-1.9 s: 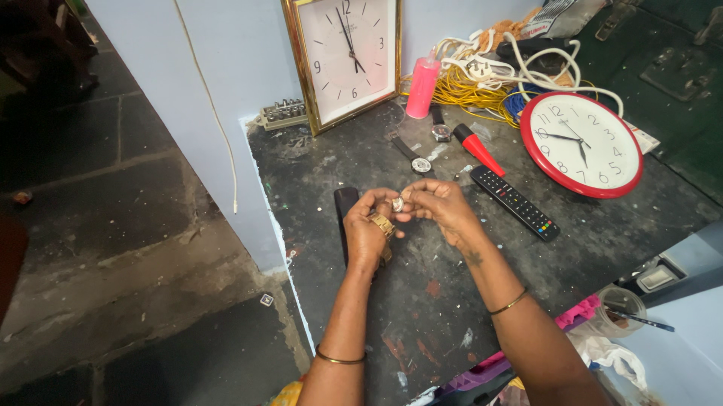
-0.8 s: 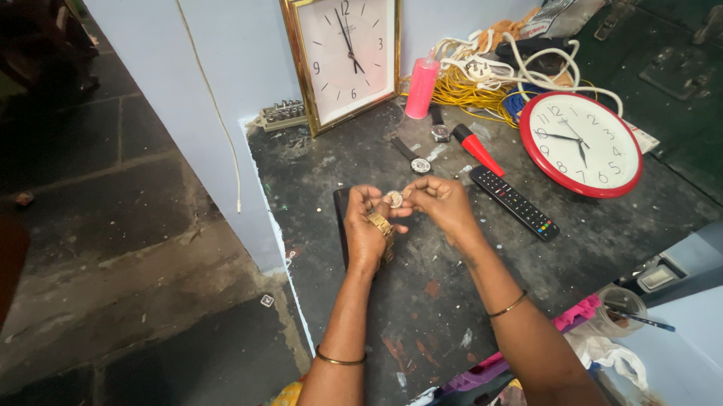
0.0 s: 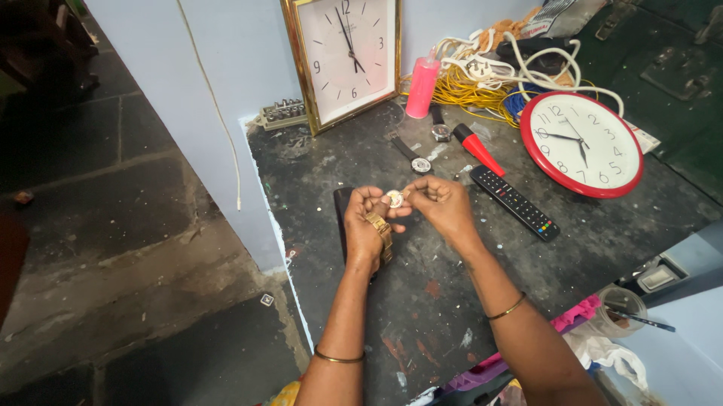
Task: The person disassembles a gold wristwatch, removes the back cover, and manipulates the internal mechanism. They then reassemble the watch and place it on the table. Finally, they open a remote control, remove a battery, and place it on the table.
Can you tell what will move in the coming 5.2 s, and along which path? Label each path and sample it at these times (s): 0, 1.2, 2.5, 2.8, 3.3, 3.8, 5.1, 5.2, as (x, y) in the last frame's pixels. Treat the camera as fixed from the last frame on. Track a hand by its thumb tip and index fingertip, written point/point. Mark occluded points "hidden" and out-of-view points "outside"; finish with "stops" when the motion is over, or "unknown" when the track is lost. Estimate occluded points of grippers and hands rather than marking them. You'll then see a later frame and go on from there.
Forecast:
right hand: (410, 193)/(406, 190) (410, 197)/(406, 195) (408, 191)/(400, 192) (407, 189)/(401, 191) (407, 192)/(400, 191) (405, 190)/(401, 185) (407, 196)/(408, 170) (407, 196)/(408, 170)

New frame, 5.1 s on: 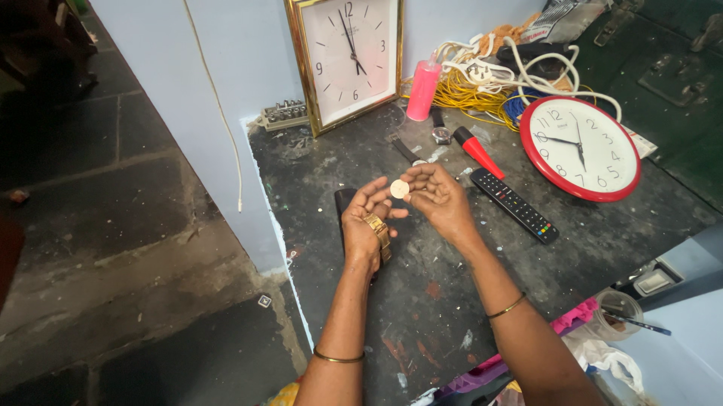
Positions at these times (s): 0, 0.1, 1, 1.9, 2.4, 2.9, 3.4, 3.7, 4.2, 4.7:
gold wristwatch case with metal band: (377, 227) (377, 227) (375, 227) (361, 230) (366, 230) stops
small round watch movement with dial: (399, 188) (399, 188) (397, 195) (381, 211) (374, 220) (374, 219) (376, 218) (379, 215) (375, 218) (377, 221)
left hand: (387, 200)/(384, 180) (390, 199)/(384, 180) (387, 200)/(382, 187) (354, 187)/(372, 180) (364, 189)/(379, 183) (360, 188)/(378, 179) (349, 188)/(376, 180) (349, 187)/(375, 180) (352, 188)/(378, 181) (357, 188)/(381, 183)
right hand: (409, 198)/(411, 173) (409, 198)/(410, 172) (401, 208)/(393, 182) (387, 212)/(385, 200) (380, 225)/(376, 213) (377, 224)/(376, 214) (383, 220)/(382, 212) (387, 217)/(386, 209) (381, 224)/(378, 214) (382, 225)/(376, 215)

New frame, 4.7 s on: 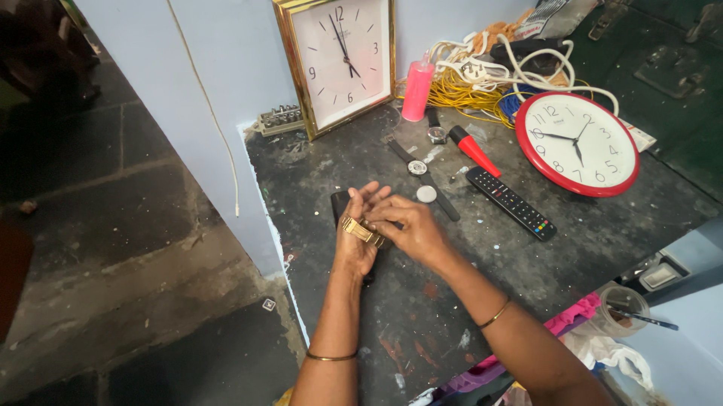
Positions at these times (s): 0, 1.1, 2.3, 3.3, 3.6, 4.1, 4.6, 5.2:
gold wristwatch case with metal band: (361, 231) (396, 207) (390, 189) (382, 197) (383, 211) (390, 197) (388, 208) (368, 207)
small round watch movement with dial: (371, 223) (403, 186) (399, 195) (399, 200) (398, 199) (397, 197) (396, 195) (378, 215)
left hand: (350, 191)/(375, 185) (415, 227)/(392, 185) (367, 192)/(374, 187) (374, 203)/(369, 184) (387, 211)/(376, 199) (385, 202)/(374, 202) (381, 202)/(370, 201) (370, 204)/(362, 206)
right hand: (376, 227)/(370, 218) (404, 195)/(401, 176) (402, 196)/(398, 179) (401, 198)/(396, 183) (396, 210)/(390, 199) (414, 187)/(412, 179) (398, 199)/(402, 192) (385, 217)/(387, 206)

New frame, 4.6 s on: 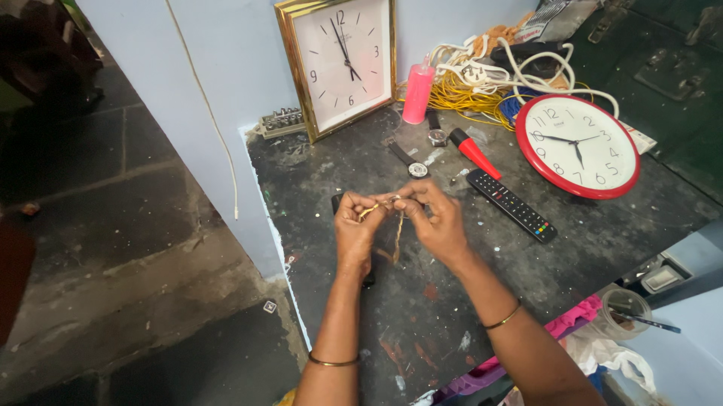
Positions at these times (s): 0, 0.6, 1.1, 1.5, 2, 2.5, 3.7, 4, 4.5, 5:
gold wristwatch case with metal band: (390, 210) (369, 209) (350, 212) (345, 209) (345, 207) (363, 200) (390, 190) (389, 188) (378, 187) (391, 204)
small round watch movement with dial: (398, 197) (380, 217) (373, 258) (372, 259) (372, 247) (375, 230) (389, 199) stops
left hand: (383, 204)/(372, 203) (371, 206)/(363, 208) (343, 199)/(336, 207) (344, 201)/(337, 206) (340, 201)/(334, 204) (352, 207)/(345, 209) (386, 203)/(385, 185) (384, 203)/(383, 184) (377, 199)/(372, 181) (377, 201)/(380, 200)
right hand: (400, 201)/(403, 194) (386, 219)/(388, 208) (375, 259)/(361, 247) (374, 262)/(368, 256) (374, 256)/(376, 250) (383, 232)/(377, 192) (401, 198)/(397, 189) (398, 206)/(389, 191) (388, 213)/(387, 195) (396, 201)/(391, 197)

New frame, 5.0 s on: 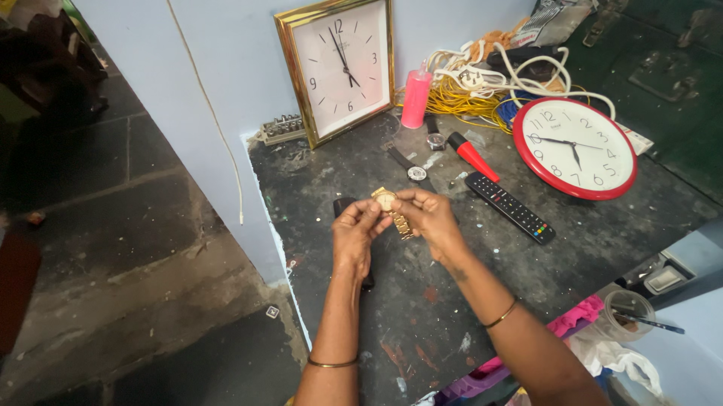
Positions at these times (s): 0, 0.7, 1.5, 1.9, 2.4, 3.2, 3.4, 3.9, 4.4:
gold wristwatch case with metal band: (391, 208) (387, 209) (378, 206) (380, 208) (383, 207) (375, 204) (373, 206) (375, 205) (380, 206)
left hand: (376, 205)/(380, 203) (377, 202)/(382, 198) (368, 200)/(373, 197) (372, 201)/(378, 200) (377, 202)/(379, 199) (369, 202)/(370, 195) (365, 200)/(371, 191) (360, 198)/(372, 190) (377, 210)/(374, 194)
right hand: (395, 204)/(391, 200) (393, 205)/(390, 198) (391, 211)/(389, 201) (390, 209)/(386, 202) (388, 208)/(385, 203) (382, 212)/(381, 202) (382, 214)/(378, 204) (381, 216)/(387, 193) (388, 217)/(390, 203)

